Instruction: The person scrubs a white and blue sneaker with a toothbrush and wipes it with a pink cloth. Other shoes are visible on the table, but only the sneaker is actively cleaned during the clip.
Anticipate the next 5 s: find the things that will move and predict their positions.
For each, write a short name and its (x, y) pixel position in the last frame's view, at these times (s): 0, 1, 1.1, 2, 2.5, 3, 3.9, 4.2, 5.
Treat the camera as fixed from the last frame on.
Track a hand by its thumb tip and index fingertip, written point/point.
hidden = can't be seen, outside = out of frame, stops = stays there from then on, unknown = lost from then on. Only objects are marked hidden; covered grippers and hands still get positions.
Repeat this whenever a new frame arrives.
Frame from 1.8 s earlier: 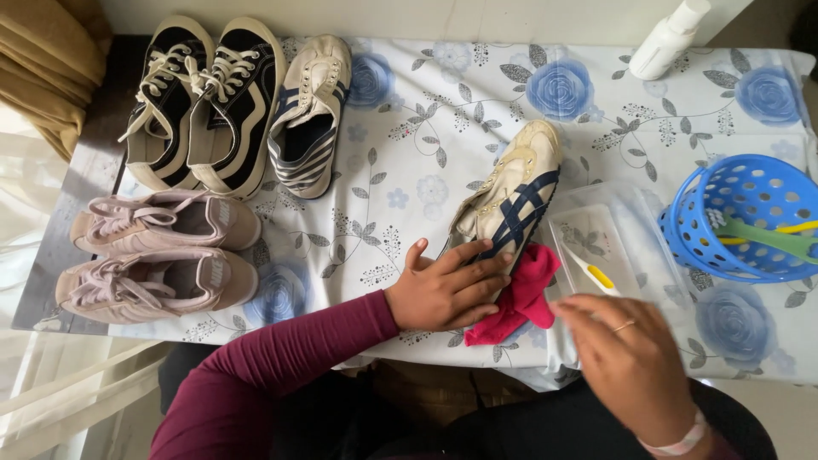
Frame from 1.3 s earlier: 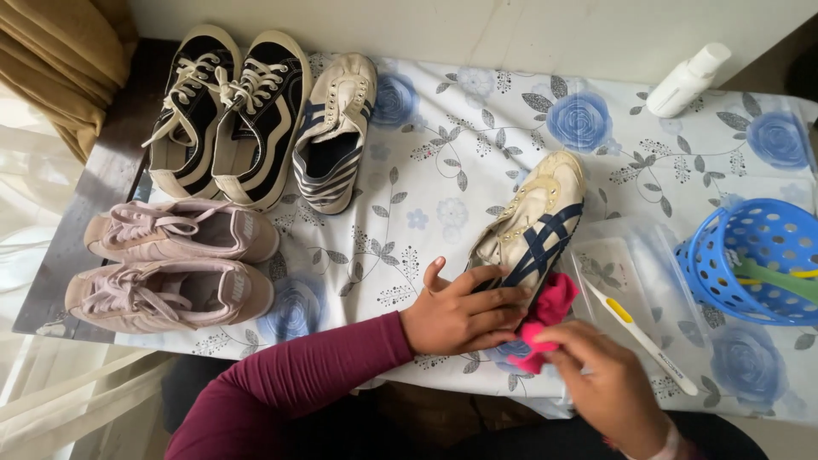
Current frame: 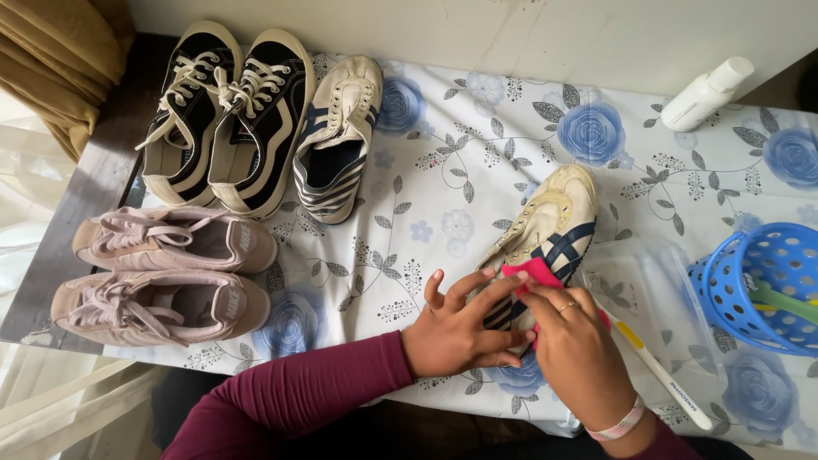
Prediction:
white and yellow toothbrush: (633, 339) (633, 339) (633, 339) (633, 339) (633, 339) (629, 337) (649, 333) (647, 344) (646, 348)
pink cloth: (537, 284) (538, 303) (539, 314) (543, 323) (546, 337) (566, 359) stops
white sneaker with blue stripes: (543, 244) (544, 249) (545, 247) (546, 245) (546, 252) (552, 251) stops
left hand: (527, 365)/(521, 336) (524, 362)/(513, 312) (525, 362)/(512, 311) (521, 360)/(516, 308) (521, 349)/(520, 312) (533, 350)/(542, 340) (546, 353)/(553, 348) stops
right hand: (545, 317)/(518, 284) (556, 334)/(520, 325) (543, 333)/(524, 337) (548, 355)/(520, 350) (566, 354)/(552, 351) (629, 363)/(635, 333) (653, 362)/(645, 323) (641, 368)/(634, 325) (643, 378)/(633, 319)

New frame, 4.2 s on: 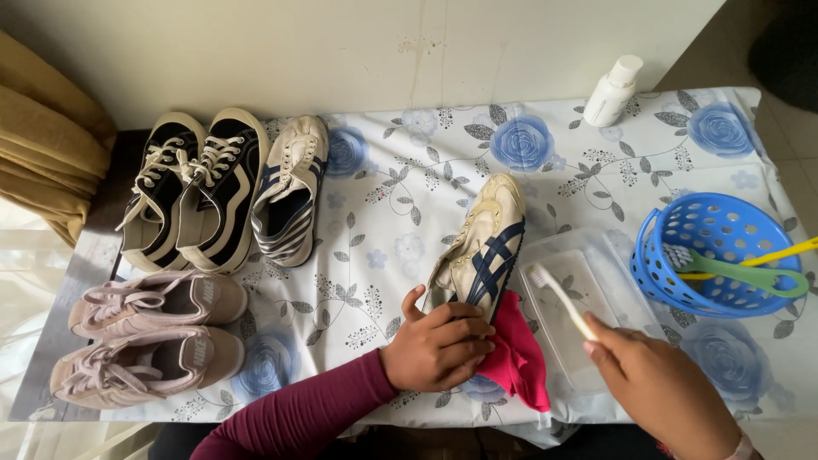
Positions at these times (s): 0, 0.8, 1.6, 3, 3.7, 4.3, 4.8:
white and yellow toothbrush: (589, 331) (588, 334) (563, 344) (540, 341) (555, 357) (557, 356) (534, 317)
left hand: (482, 355)/(493, 349) (481, 356)/(493, 349) (480, 346)/(484, 337) (479, 348)/(485, 338) (478, 346)/(482, 333) (476, 341)/(479, 325) (480, 346)/(485, 333)
right hand: (589, 355)/(582, 315) (592, 364)/(578, 309) (583, 384)/(563, 326) (566, 376)/(540, 328) (585, 392)/(559, 344) (581, 390)/(559, 342) (567, 349)/(539, 305)

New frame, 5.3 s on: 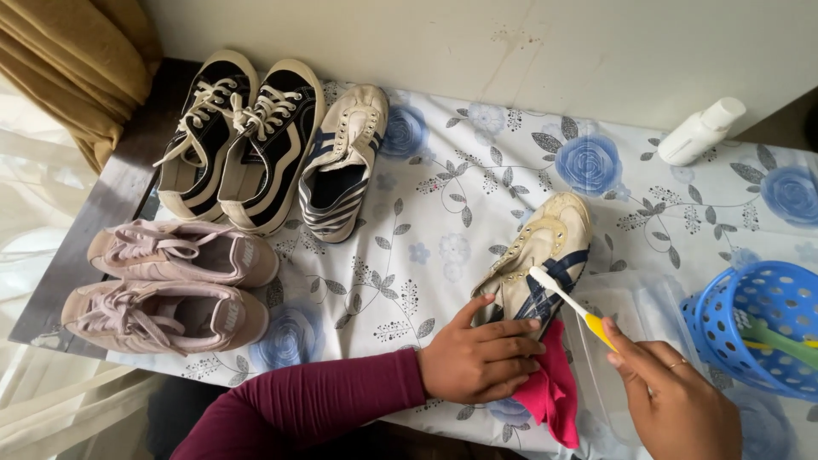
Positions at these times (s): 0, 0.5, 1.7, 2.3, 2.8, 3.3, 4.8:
white and yellow toothbrush: (597, 327) (574, 310) (608, 340) (594, 348) (572, 304) (584, 328) (564, 370)
left hand: (529, 379)/(537, 366) (527, 380)/(535, 365) (526, 379)/(533, 364) (526, 381)/(535, 367) (528, 381)/(535, 366) (525, 383)/(536, 368) (518, 423)/(531, 407)
right hand: (630, 365)/(603, 321) (610, 345)/(581, 313) (650, 377)/(620, 336) (639, 381)/(613, 338) (606, 351)/(577, 313) (642, 373)/(597, 335) (611, 406)/(581, 371)

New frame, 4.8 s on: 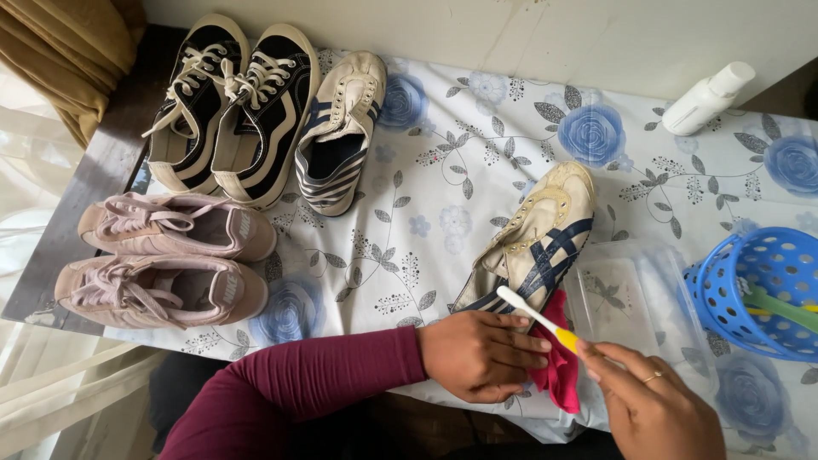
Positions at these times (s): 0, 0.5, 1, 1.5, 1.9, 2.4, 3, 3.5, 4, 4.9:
white and yellow toothbrush: (567, 340) (583, 327) (595, 323) (589, 314) (599, 322) (608, 342) (611, 348) (610, 320) (619, 292) (602, 279)
white sneaker with blue stripes: (533, 248) (534, 246) (539, 245) (537, 244) (541, 244) (548, 242) (554, 243) (554, 242) (550, 239) (549, 234)
left hand: (522, 390)/(534, 376) (524, 380)/(543, 359) (523, 369)/(535, 355) (523, 368)/(532, 355) (524, 364)/(542, 346) (529, 347)/(543, 330) stops
right hand: (614, 374)/(584, 340) (617, 363)/(591, 334) (631, 360)/(602, 332) (621, 353)/(596, 322) (631, 357)/(608, 325) (641, 380)/(617, 345) (639, 382)/(622, 348) (639, 354)/(621, 321) (653, 336)/(626, 296) (634, 314)/(611, 281)

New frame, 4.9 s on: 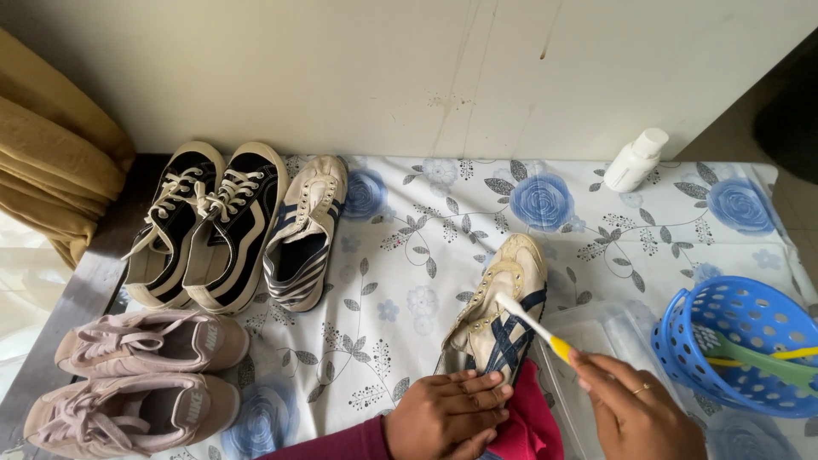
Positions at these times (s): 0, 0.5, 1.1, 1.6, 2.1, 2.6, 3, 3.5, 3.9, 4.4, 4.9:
white and yellow toothbrush: (562, 349) (586, 341) (586, 346) (590, 352) (604, 356) (603, 352) (577, 361) (572, 358) (598, 383) (574, 364) (586, 366)
right hand: (600, 384)/(570, 351) (614, 382)/(590, 343) (613, 386)/(596, 349) (622, 392)/(603, 351) (629, 397)/(613, 360) (625, 396)/(611, 358) (613, 402)/(591, 366) (611, 400)/(583, 364) (631, 419)/(609, 386) (608, 408)/(584, 370) (619, 409)/(596, 373)

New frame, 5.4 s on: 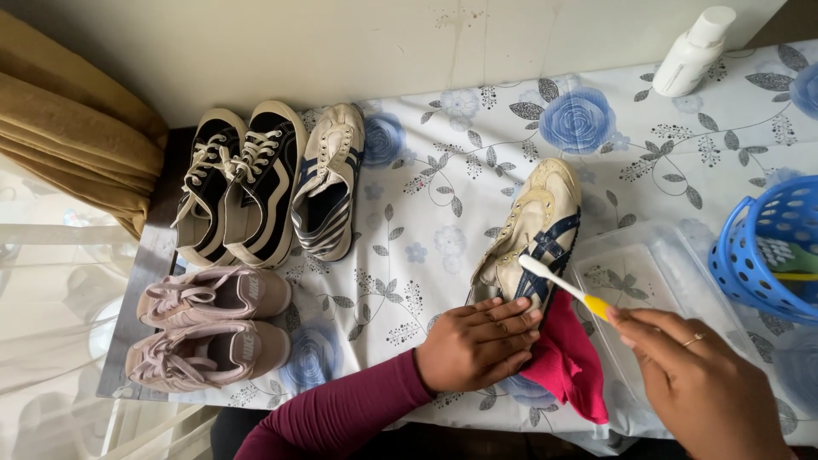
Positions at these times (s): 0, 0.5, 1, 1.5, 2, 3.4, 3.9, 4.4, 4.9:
white and yellow toothbrush: (598, 307) (612, 298) (590, 317) (612, 298) (619, 290) (615, 289) (631, 267) (609, 272) (596, 285)
left hand: (530, 354)/(536, 332) (526, 346)/(532, 332) (518, 333)/(519, 319) (516, 332)/(517, 322) (518, 334)/(522, 320) (519, 336)/(520, 324) (527, 348)/(534, 333) stops
right hand: (644, 345)/(614, 310) (652, 340)/(620, 305) (638, 349)/(611, 316) (642, 335)/(623, 301) (646, 331)/(628, 296) (646, 324)/(628, 292) (656, 308)/(641, 277) (645, 311)/(619, 280) (638, 315)/(608, 288)

